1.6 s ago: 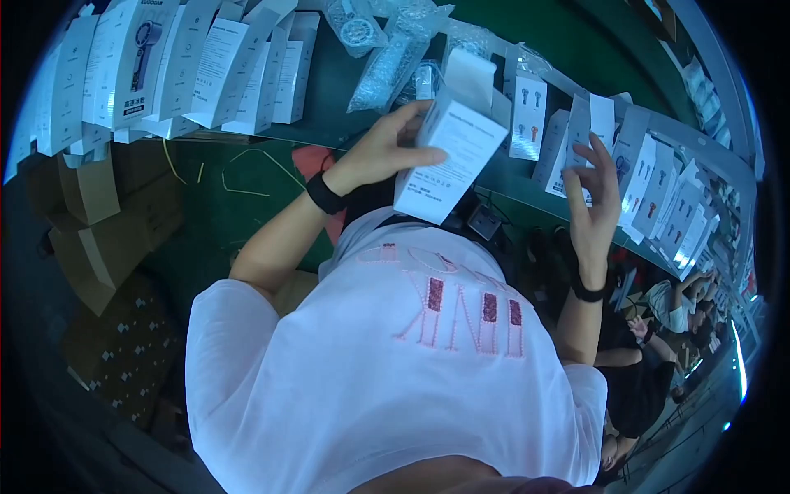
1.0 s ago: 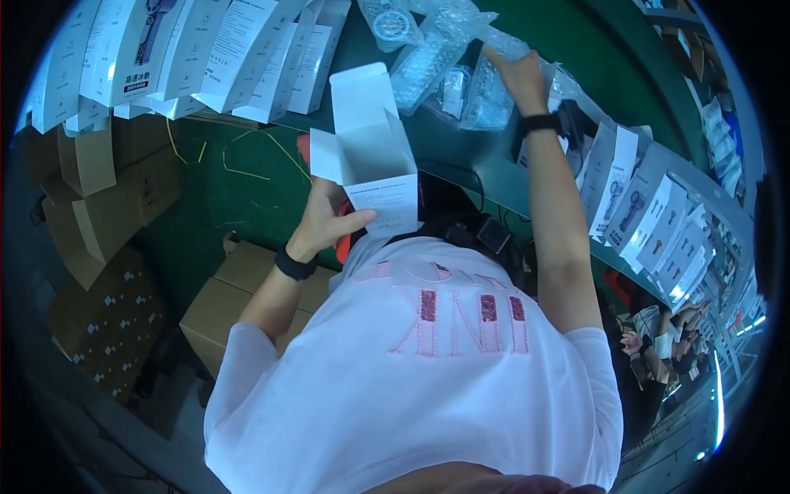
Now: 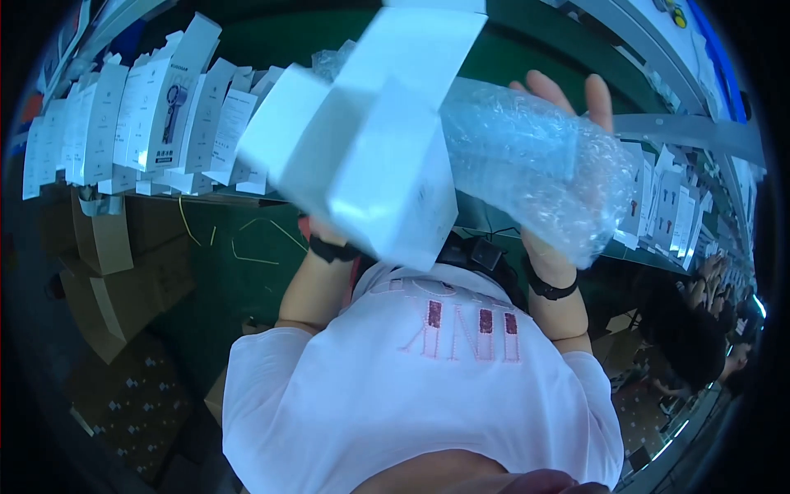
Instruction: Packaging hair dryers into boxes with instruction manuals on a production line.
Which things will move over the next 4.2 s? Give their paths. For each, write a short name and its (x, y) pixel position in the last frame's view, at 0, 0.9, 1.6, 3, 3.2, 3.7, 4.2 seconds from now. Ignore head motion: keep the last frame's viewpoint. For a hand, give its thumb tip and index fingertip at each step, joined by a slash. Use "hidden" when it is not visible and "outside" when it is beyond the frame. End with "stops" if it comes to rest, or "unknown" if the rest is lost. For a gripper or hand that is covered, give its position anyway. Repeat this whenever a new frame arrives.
white product box: (377, 167) (439, 194) (441, 241) (471, 234) (482, 240) (503, 259) (516, 267)
bubble-wrapped hair dryer: (531, 161) (552, 115) (475, 184) hidden hidden hidden hidden
left hand: (325, 170)/(363, 159) (424, 252)/(407, 168) (424, 274)/(430, 201) (449, 269)/(466, 185) (462, 283)/(480, 187) (483, 261)/(513, 222) (527, 257)/(547, 206)
right hand: (520, 187)/(585, 78) (674, 108)/(702, 67) (581, 121)/(555, 79) (488, 255)/(470, 251) (499, 280)/(470, 270) (546, 248)/(593, 198) (569, 253)/(566, 227)

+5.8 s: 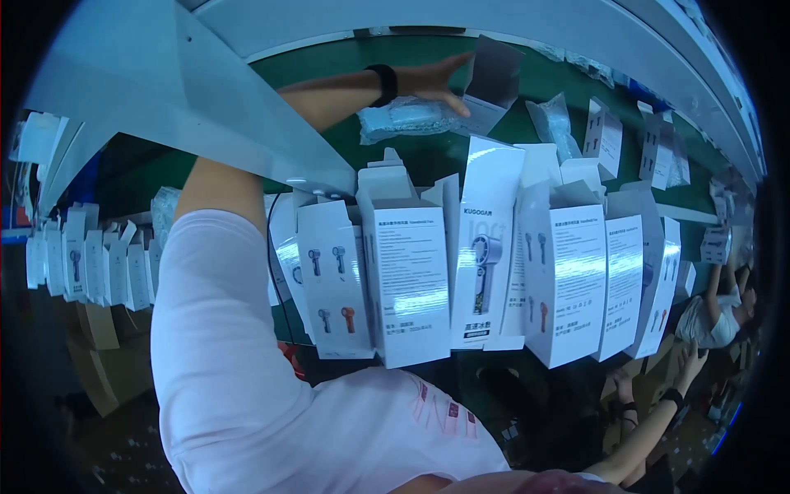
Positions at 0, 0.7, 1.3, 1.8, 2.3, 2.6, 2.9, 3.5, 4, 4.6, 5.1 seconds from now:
white product box: (490, 86) (156, 250) (228, 287) (177, 305) (177, 305) (200, 296) (225, 288) (263, 274) (208, 328) (195, 318) (174, 310)
bubble-wrapped hair dryer: (407, 120) (407, 120) (390, 129) (164, 182) (131, 288) (125, 306) (128, 305) (259, 235) (151, 253) (186, 303) (153, 280)
small clear accessory bag: hidden hidden (214, 231) (214, 231) (214, 231) (214, 231) (214, 231) (214, 231) (214, 231) (214, 231) (115, 209)
left hand: (475, 122)/(479, 65) (166, 198)/(199, 195) (238, 284)/(241, 257) (147, 238)/(176, 211) (135, 327)/(136, 288) (118, 331)/(134, 309) (126, 333)/(147, 314) (252, 292)/(223, 256) (164, 286)/(182, 281) (158, 309)/(170, 303) (131, 283)/(159, 273)
right hand: (702, 358)/(712, 356) (286, 463)/(260, 459) (362, 122)/(386, 108) (181, 239)/(164, 220) (97, 305)/(79, 290) (88, 325)/(76, 314) (78, 311)/(67, 290) (207, 189)/(230, 178) (99, 198)/(110, 206) (182, 247)/(174, 236) (128, 202)/(134, 193)

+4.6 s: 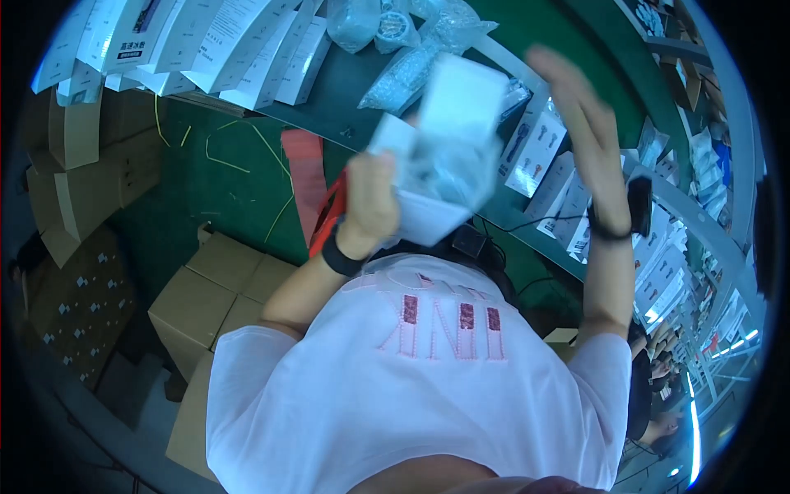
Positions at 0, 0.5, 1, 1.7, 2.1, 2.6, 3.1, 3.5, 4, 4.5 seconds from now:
white product box: (434, 185) (451, 180) (501, 226) (493, 232) (495, 221) (478, 209) (455, 147) stops
bubble-wrapped hair dryer: (451, 167) (468, 129) hidden hidden hidden hidden hidden hidden hidden hidden
small clear accessory bag: (513, 96) (621, 56) (539, 181) hidden hidden hidden hidden hidden hidden hidden
white product box: hidden hidden hidden (668, 166) (668, 166) (668, 166) (655, 137) (678, 115) (541, 109) (577, 112)
bubble-wrapped hair dryer: (410, 69) (410, 69) (410, 69) (410, 69) (410, 69) (410, 69) (410, 69) (410, 69) (410, 69) (436, 46)
left hand: (388, 159)/(400, 149) (403, 107)/(444, 106) (518, 160)/(523, 170) (502, 244)/(523, 193) (513, 219)/(522, 150) (503, 198)/(522, 140) (487, 119)/(482, 105) (464, 125)/(459, 83) (447, 118)/(429, 68) (422, 97)/(404, 61)
right hand: (541, 119)/(519, 83) (627, 73)/(617, 53) (566, 208)/(561, 203) (536, 218)/(539, 152) (545, 229)/(530, 190) (515, 216)/(515, 180) (665, 124)/(675, 132) (661, 101)/(683, 126) (564, 134)/(580, 105) (581, 161)/(618, 119)

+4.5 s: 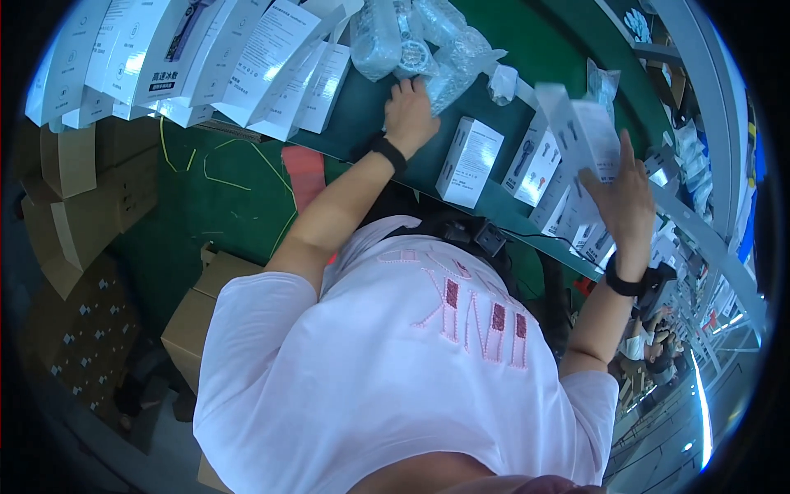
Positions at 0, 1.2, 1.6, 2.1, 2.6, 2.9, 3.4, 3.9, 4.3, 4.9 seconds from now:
white product box: (583, 138) hidden (505, 141) (518, 182) (530, 236) (444, 174) (498, 188) (547, 242) (543, 238) (560, 251)
bubble-wrapped hair dryer: (453, 72) (523, 149) (567, 232) (566, 88) (577, 192) (448, 129) (520, 137) hidden hidden hidden
small clear accessory bag: (502, 83) (502, 83) (502, 83) (502, 83) (502, 83) (502, 83) (619, 122) (591, 232) (575, 192) (582, 219)
left hand: (441, 120)/(422, 85) (479, 213)/(505, 156) (513, 200)/(509, 174) (499, 130)/(480, 139) (546, 195)/(531, 192) (408, 147)/(407, 127) (488, 129)/(486, 134) (566, 202)/(546, 162) (548, 171)/(549, 145) (552, 232)/(560, 165)
right hand: (586, 182)/(617, 143) (537, 217)/(556, 182) (605, 217)/(603, 185) (637, 79)/(622, 60) (587, 207)/(580, 176) (547, 75)/(551, 66) (635, 102)/(630, 86) (593, 210)/(579, 210) (604, 203)/(625, 164) (601, 223)/(605, 154)

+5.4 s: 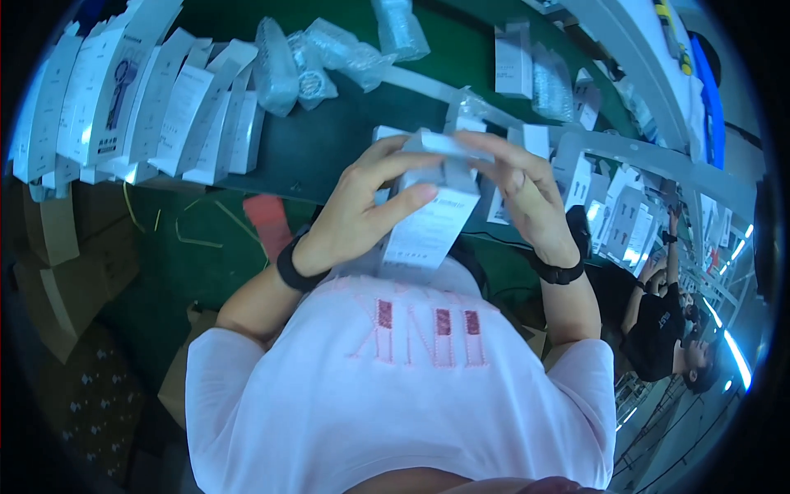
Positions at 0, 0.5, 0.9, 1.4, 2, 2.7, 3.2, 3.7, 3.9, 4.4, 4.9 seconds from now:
white product box: (432, 210) (425, 207) (424, 217) (367, 169) stops
white product box: (513, 64) (513, 64) (513, 64) (513, 64) (526, 39) (444, 172) stops
bubble-wrapped hair dryer: (399, 27) (399, 27) (399, 27) (399, 27) outside (433, 20) (413, 17) (368, 25) (312, 48) (373, 35) (369, 80)
pair of bubble-wrapped hair dryers: (553, 84) (553, 84) (553, 84) (553, 84) (553, 84) (508, 45) (476, 29) (494, 36) (512, 81) (518, 69) (473, 99)
left hand: (432, 200)/(434, 161) (436, 189)/(430, 137) (429, 201)/(432, 150) (369, 142)/(350, 108) outside (368, 17)/(410, 33) (360, 36)/(403, 28) (339, 26)/(381, 15) (319, 29)/(360, 18) (319, 45)/(363, 45) (365, 50)/(399, 49)
right hand: (482, 188)/(458, 139) (468, 175)/(446, 155) (448, 203)/(431, 167) (448, 79)/(492, 58) (491, 88)/(535, 69) (502, 60)/(540, 53) (470, 58)/(506, 48) (532, 55)/(511, 49) (587, 147)/(553, 111) (503, 140)/(452, 93) (553, 140)/(495, 96)

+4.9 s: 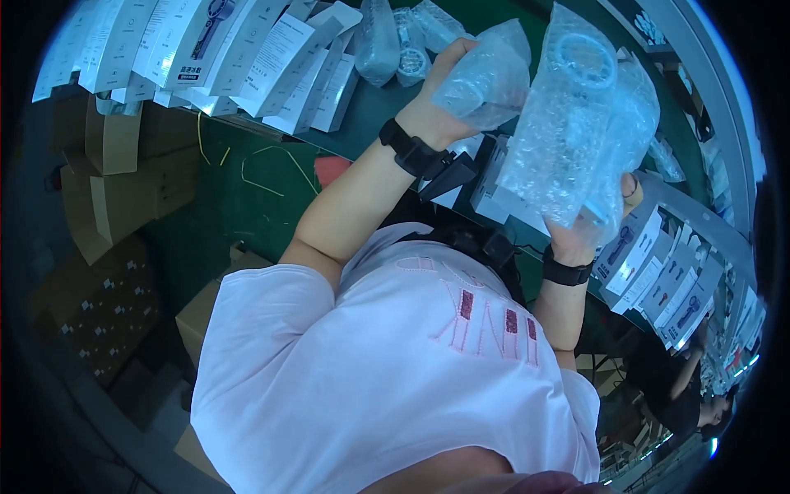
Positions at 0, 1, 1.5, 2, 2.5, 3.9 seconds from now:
pair of bubble-wrapped hair dryers: (583, 130) outside outside outside hidden hidden
white product box: (665, 103) (665, 103) (665, 103) (665, 103) (551, 23) (623, 229)
bubble-wrapped hair dryer: (667, 158) (667, 158) (667, 158) (667, 158) (667, 158) (611, 421)
left hand: (471, 46)/(504, 53) outside/(525, 5) outside outside (563, 25)/(542, 8) (617, 253)/(621, 179)
right hand: (634, 186)/(589, 126) (495, 17)/outside outside outside (660, 79)/(676, 86) (649, 453)/(677, 426)

